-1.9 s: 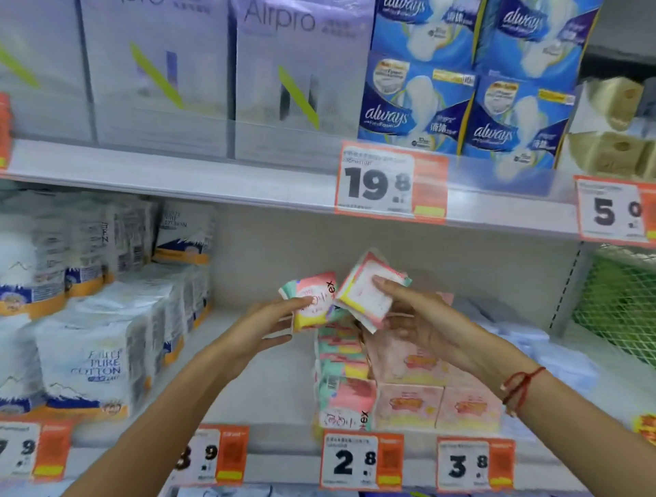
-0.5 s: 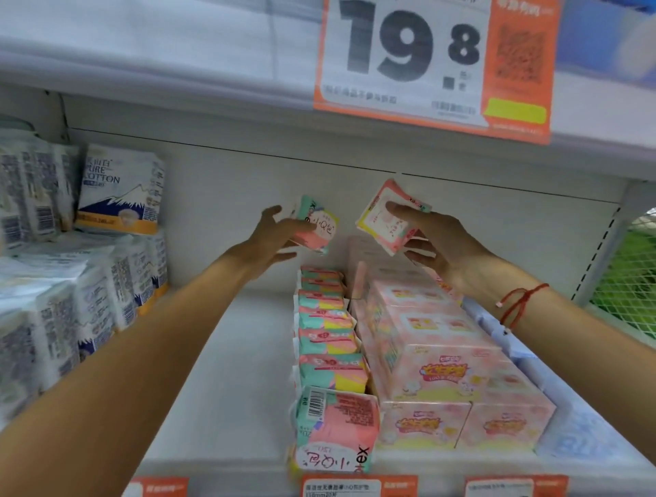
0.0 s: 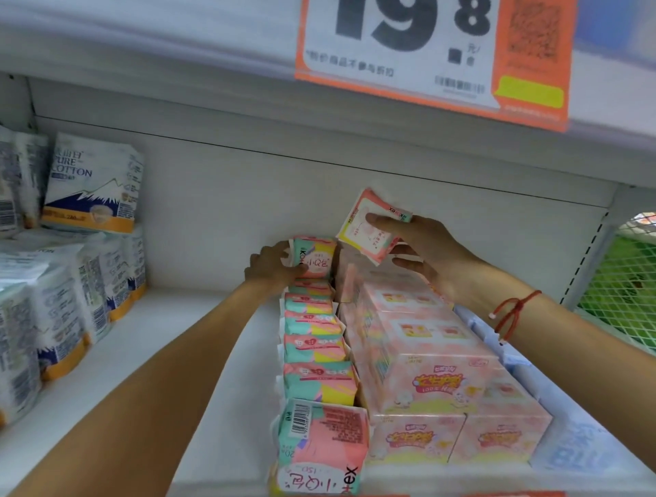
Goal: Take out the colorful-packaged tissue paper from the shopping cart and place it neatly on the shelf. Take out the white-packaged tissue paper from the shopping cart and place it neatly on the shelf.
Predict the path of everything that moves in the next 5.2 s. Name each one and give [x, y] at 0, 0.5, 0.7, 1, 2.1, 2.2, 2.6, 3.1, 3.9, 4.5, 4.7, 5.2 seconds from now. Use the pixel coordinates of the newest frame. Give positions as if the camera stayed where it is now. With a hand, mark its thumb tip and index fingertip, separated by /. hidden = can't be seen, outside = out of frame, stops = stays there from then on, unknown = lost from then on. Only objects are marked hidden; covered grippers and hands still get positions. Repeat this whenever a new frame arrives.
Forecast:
pink, teal and yellow tissue pack: [373, 225] [355, 231] [338, 247] [327, 252] [309, 273] stops
left hand: [313, 266]/[291, 249] [300, 201]/[314, 201] [332, 228]/[338, 171] [331, 298]/[343, 222] [303, 283]/[284, 269] [303, 284]/[285, 269] [293, 278]/[279, 259] [432, 451]/[447, 407] outside unknown
right hand: [368, 218]/[372, 221] [357, 219]/[353, 239] [334, 223]/[340, 250] [344, 216]/[343, 255] [323, 273]/[321, 250] [321, 270]/[319, 248] [334, 253]/[332, 240] [587, 490]/[555, 470] unknown

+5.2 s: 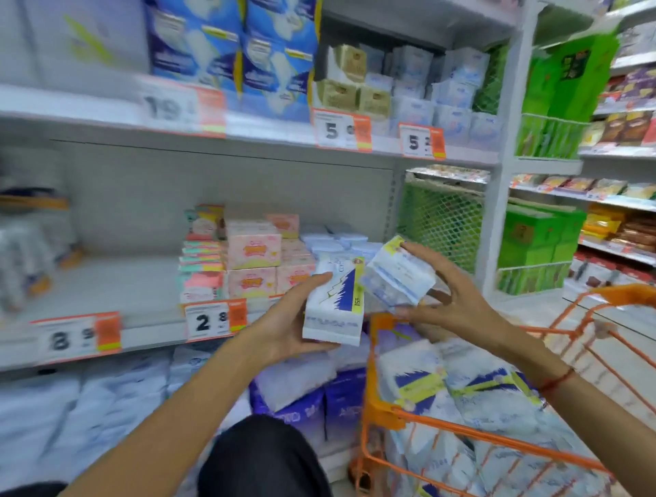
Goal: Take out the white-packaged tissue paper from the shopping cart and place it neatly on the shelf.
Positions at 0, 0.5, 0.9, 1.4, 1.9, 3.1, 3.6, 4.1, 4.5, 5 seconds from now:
white tissue pack with blue mountain: [335, 299] [82, 251] [75, 231] [97, 243] [125, 223] [124, 241] [127, 242] [120, 235] stops
white tissue pack with blue mountain: [398, 275] [172, 248] [149, 237] [154, 273] [168, 277] [168, 277] [168, 277] [163, 275] [134, 263] [135, 265]
left hand: [332, 281]/[345, 295] [79, 234]/[93, 246] [68, 225]/[72, 225] [94, 251]/[65, 234] [84, 224]/[92, 203] [100, 240]/[102, 228] [108, 242]/[107, 228] [135, 252]/[114, 271] [102, 252]/[102, 241] [92, 261]/[104, 244]
right hand: [395, 315]/[398, 250] [173, 281]/[161, 216] [132, 252]/[137, 217] [151, 270]/[146, 247] [125, 234]/[146, 216] [134, 238]/[126, 228] [137, 237]/[132, 228] [154, 253]/[164, 246] [156, 250]/[156, 250] [153, 274]/[158, 260]

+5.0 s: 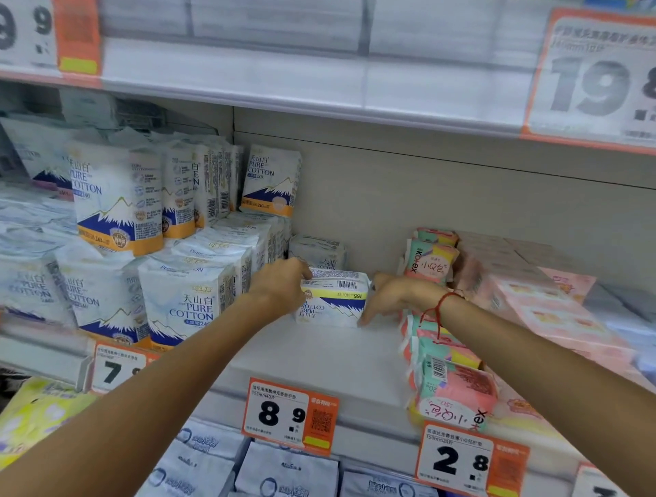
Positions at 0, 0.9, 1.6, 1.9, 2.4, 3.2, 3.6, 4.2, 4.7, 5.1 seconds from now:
white tissue pack with blue mountain: [333, 298] [340, 294] [322, 278] [321, 277] [320, 269] stops
left hand: [297, 292]/[310, 269] [319, 291]/[305, 258] [286, 258]/[294, 252] [289, 256]/[295, 255] [312, 280]/[315, 258] outside outside outside outside outside
right hand: [356, 322]/[358, 298] [346, 301]/[334, 269] [341, 282]/[331, 253] [332, 281]/[332, 255] [398, 293]/[381, 286] outside outside outside outside outside

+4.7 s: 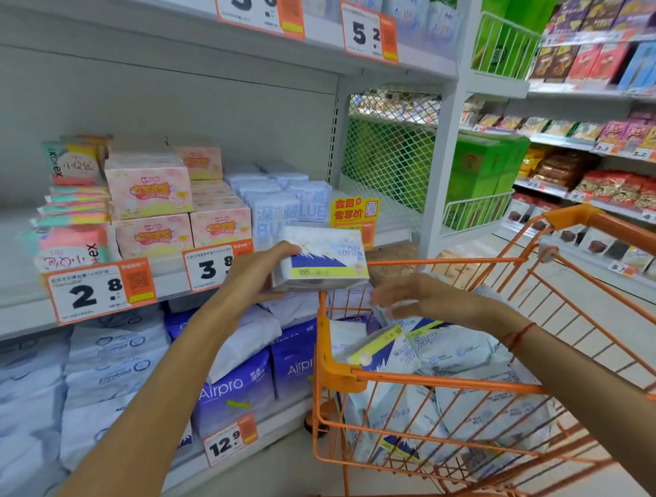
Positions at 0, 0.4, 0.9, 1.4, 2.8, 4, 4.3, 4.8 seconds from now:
white tissue pack with blue mountain: [322, 257] [313, 258] [283, 244] [275, 242] outside outside outside outside
white tissue pack with blue mountain: [379, 354] [365, 357] [395, 274] [374, 231] outside outside outside outside
left hand: [298, 249]/[298, 259] [285, 252]/[284, 258] [262, 246]/[261, 247] [252, 246]/[257, 246] outside outside outside [82, 232]/[106, 225]
right hand: [384, 314]/[368, 295] [381, 378]/[350, 338] [396, 253]/[390, 254] [393, 219]/[388, 223] outside outside outside [163, 254]/[149, 251]

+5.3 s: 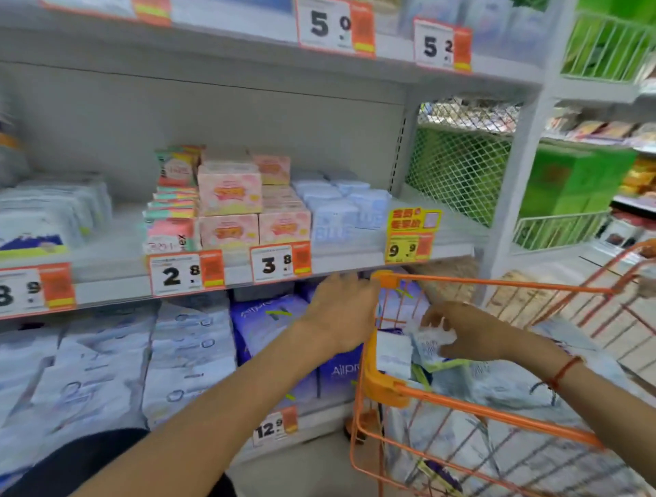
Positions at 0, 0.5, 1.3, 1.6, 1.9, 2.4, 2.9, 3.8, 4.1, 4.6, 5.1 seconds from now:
white tissue pack with blue mountain: [439, 346] [430, 344] [396, 299] [388, 290] [382, 289] [313, 231] [86, 218] [12, 234] [4, 240] outside outside
white tissue pack with blue mountain: [502, 381] [502, 381] [502, 381] [482, 379] [479, 377] [443, 291] [137, 200] outside [12, 142] outside [52, 130]
left hand: [375, 299]/[374, 289] [372, 325]/[378, 324] [392, 297]/[392, 295] [382, 282]/[374, 290] [373, 281]/[369, 286] [303, 229]/[298, 241] [44, 221]/[85, 215] outside outside/[11, 207] [16, 145]/[44, 168] [63, 160]/[68, 137]
right hand: [433, 349]/[419, 328] [448, 353]/[434, 313] [431, 320]/[408, 290] [463, 383]/[442, 344] [465, 378]/[450, 337] [416, 284]/[425, 253] [207, 161]/[199, 177] [78, 152]/[107, 148] [81, 150]/[109, 155] [74, 134]/[90, 142] [69, 152]/[86, 126]

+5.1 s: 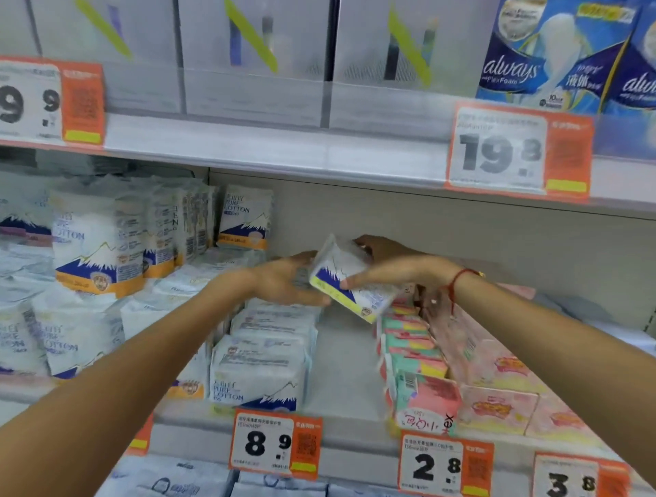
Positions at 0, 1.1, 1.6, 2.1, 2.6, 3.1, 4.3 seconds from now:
white tissue pack with blue mountain: [353, 279] [342, 271] [338, 293] stops
left hand: [332, 293]/[330, 261] [309, 285]/[304, 285] [310, 286]/[306, 276] [308, 282]/[305, 276] [392, 310]/[401, 313] outside outside
right hand: [337, 284]/[344, 250] [344, 269]/[337, 237] [341, 298]/[331, 267] [360, 291]/[340, 277] [462, 320]/[444, 318] outside outside

